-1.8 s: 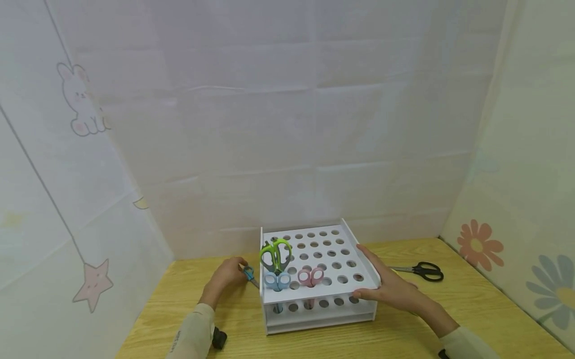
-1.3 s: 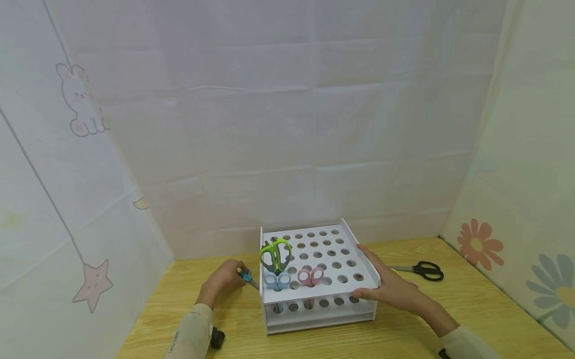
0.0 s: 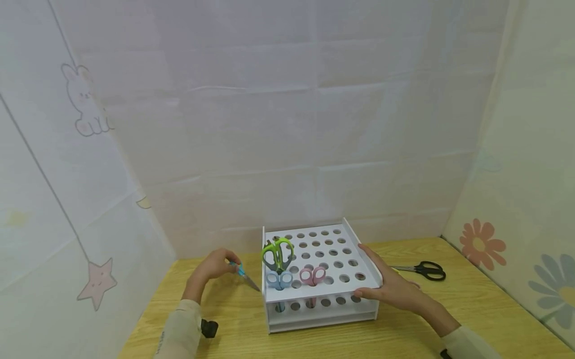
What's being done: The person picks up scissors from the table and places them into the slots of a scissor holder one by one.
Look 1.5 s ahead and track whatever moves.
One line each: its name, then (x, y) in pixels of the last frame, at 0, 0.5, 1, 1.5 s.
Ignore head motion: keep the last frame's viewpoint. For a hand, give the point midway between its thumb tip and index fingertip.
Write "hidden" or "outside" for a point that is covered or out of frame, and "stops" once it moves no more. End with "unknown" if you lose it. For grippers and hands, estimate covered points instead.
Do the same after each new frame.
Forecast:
teal-handled scissors: (243, 273) (242, 261) (240, 245) (239, 228)
left hand: (244, 268) (249, 251) (244, 234) (239, 215)

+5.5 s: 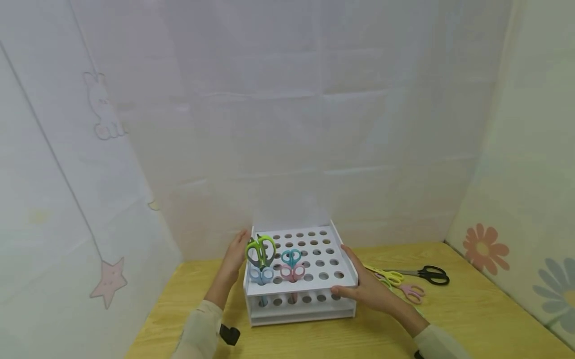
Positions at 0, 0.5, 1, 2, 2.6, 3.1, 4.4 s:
pale green scissors: hidden hidden hidden hidden (379, 303) (379, 303) (356, 290)
right hand: (345, 267) (345, 266) (345, 266) (353, 269) (378, 279) (391, 286) (388, 292)

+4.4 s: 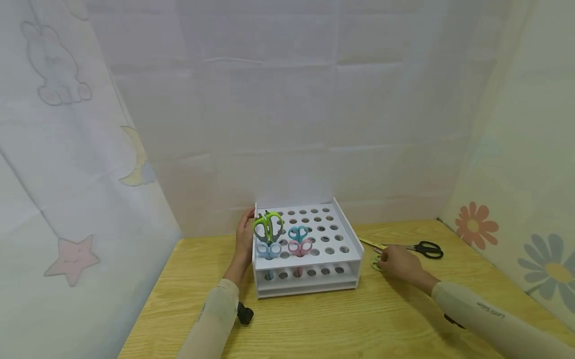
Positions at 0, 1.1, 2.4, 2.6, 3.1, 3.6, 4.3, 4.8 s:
pale green scissors: (379, 264) (394, 250) (343, 225) (338, 227) (332, 237) (331, 243) stops
right hand: (387, 268) (388, 238) (353, 216) (347, 222) (338, 236) (337, 244) stops

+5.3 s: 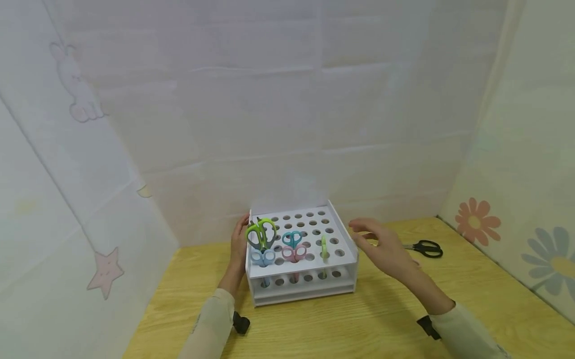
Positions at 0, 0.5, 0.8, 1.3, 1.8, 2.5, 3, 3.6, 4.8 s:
right hand: (357, 230) (388, 217) (400, 222) (401, 236) (400, 249) (402, 255) (402, 253) (402, 247) (400, 229)

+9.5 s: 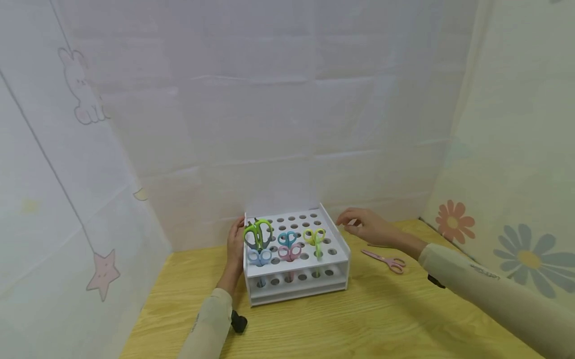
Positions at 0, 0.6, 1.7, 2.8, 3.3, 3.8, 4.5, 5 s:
pale pink scissors: (387, 261) (387, 261) (387, 260) (386, 261) (380, 261) (377, 259) (376, 252) (377, 242)

